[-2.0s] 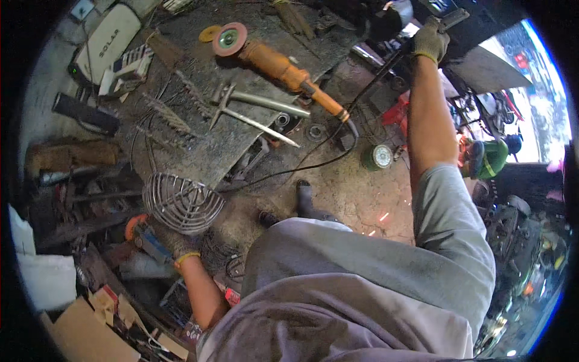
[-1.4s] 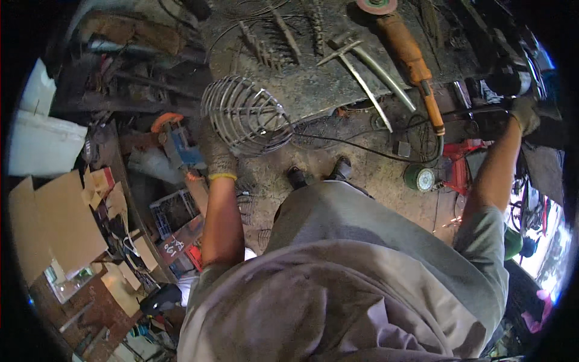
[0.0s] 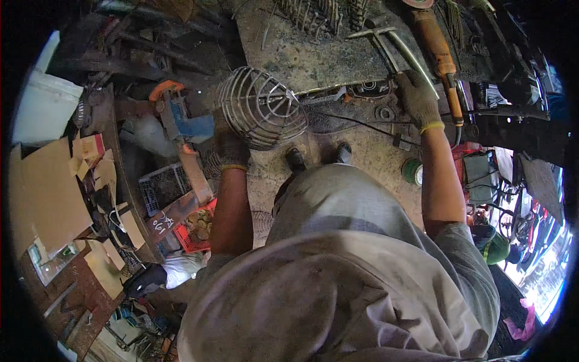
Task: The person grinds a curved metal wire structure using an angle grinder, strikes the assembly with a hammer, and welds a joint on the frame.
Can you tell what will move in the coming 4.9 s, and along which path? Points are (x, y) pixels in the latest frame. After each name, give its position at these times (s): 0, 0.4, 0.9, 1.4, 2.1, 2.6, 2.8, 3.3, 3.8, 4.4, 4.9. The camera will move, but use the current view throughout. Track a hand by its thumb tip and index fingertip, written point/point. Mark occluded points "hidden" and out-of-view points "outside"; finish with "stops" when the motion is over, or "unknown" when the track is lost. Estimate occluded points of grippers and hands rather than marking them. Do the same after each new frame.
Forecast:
T-shaped metal chipping hammer: (387, 54) (352, 94) (332, 107) (329, 104) (342, 98) (325, 100) (324, 105) (343, 99) (324, 101) (327, 101) (322, 107)
left hand: (227, 112)/(231, 103) (238, 118)/(241, 110) (229, 115)/(235, 112) (234, 118)/(232, 111) (241, 128)/(234, 115) (237, 126)/(235, 115) (238, 122)/(233, 115) (241, 130)/(236, 118) (233, 122)/(235, 115) (237, 127)/(238, 119) (240, 130)/(238, 120)
right hand: (399, 76)/(404, 79) (360, 122)/(356, 119) (341, 133)/(335, 122) (342, 131)/(337, 124) (341, 128)/(335, 121) (337, 129)/(335, 122) (335, 131)/(335, 122) (342, 129)/(339, 124) (337, 131)/(339, 131) stops

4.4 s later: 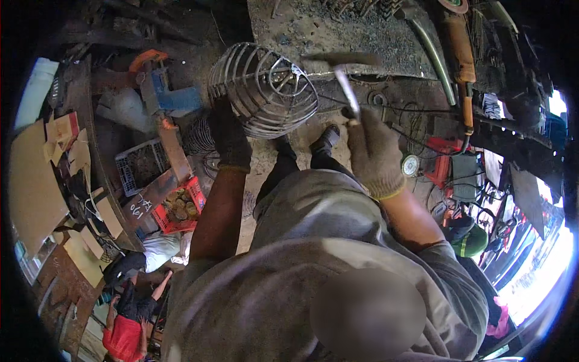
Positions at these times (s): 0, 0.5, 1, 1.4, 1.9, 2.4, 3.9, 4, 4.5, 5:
T-shaped metal chipping hammer: (346, 89) (338, 95) (362, 94) (370, 97) (340, 97) (366, 85) (361, 91) (340, 88) (425, 78) (349, 91)
left hand: (226, 105)/(227, 95) (229, 108)/(227, 96) (219, 102)/(223, 93) (233, 107)/(225, 92) (226, 104)/(228, 91) (224, 104)/(223, 93) (231, 107)/(229, 96) (231, 106)/(229, 95) (230, 99)/(235, 88) (240, 121)/(231, 100)
right hand: (352, 121)/(353, 120) (351, 126)/(350, 117) (358, 127)/(352, 116) (361, 133)/(357, 123) (350, 127)/(350, 122) (370, 117)/(364, 104) (359, 117)/(363, 92) (356, 118)/(359, 91) (409, 102)/(404, 92) (355, 117)/(352, 106)

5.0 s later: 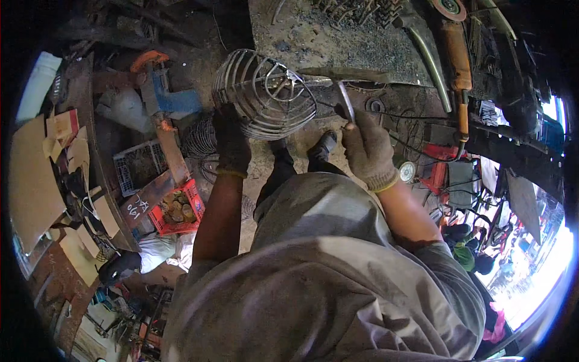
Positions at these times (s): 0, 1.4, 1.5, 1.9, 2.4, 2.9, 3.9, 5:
curved metal wire cage: (264, 94) (265, 94) (262, 94) (265, 93) (263, 93) (262, 94) (263, 94) (232, 86)
welding electrode holder: (518, 138) (518, 138) (518, 138) (518, 138) (518, 138) (518, 138) hidden (533, 148)
T-shaped metal chipping hammer: (345, 99) (331, 91) (348, 90) (339, 87) (344, 88) (343, 94) (398, 64) (404, 75)
left hand: (237, 126)/(229, 105) (227, 106)/(230, 99) (228, 107)/(226, 100) (231, 110)/(225, 106) (227, 107)/(229, 102) (224, 113)/(231, 101) (199, 106)/(211, 86) (220, 102)/(220, 81)
right hand: (350, 125)/(347, 113) (345, 120)/(346, 101) (345, 122)/(347, 101) (343, 122)/(346, 99) (345, 122)/(348, 97) (342, 124)/(346, 105) (404, 83)/(409, 70) (509, 122)/(512, 143)

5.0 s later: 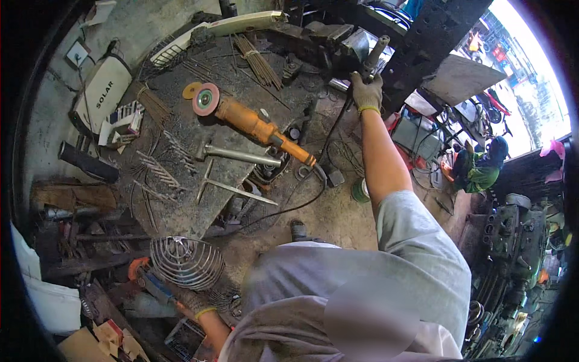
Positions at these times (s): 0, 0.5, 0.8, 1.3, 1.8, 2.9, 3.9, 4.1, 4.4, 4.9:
curved metal wire cage: (186, 262) (186, 258) (183, 255) (187, 248) (193, 246) stops
welding electrode holder: (373, 62) (372, 61) (408, 55) (410, 123) (233, 245) (202, 243) (196, 246) stops
left hand: (186, 277)/(179, 264) (176, 265)/(181, 255) (180, 243)/(184, 236) (182, 239)/(185, 230) (182, 269)/(181, 258) (179, 273)/(181, 263) (184, 271)/(185, 263) (180, 272)/(180, 263) stops
right hand: (352, 73)/(379, 77) (348, 81)/(357, 83) (371, 68)/(378, 74) (361, 136)/(356, 126) (270, 253)/(271, 236) (239, 257)/(244, 235) (234, 259)/(238, 237) (233, 254)/(236, 243) (236, 255)/(238, 239) (233, 253)/(237, 236)

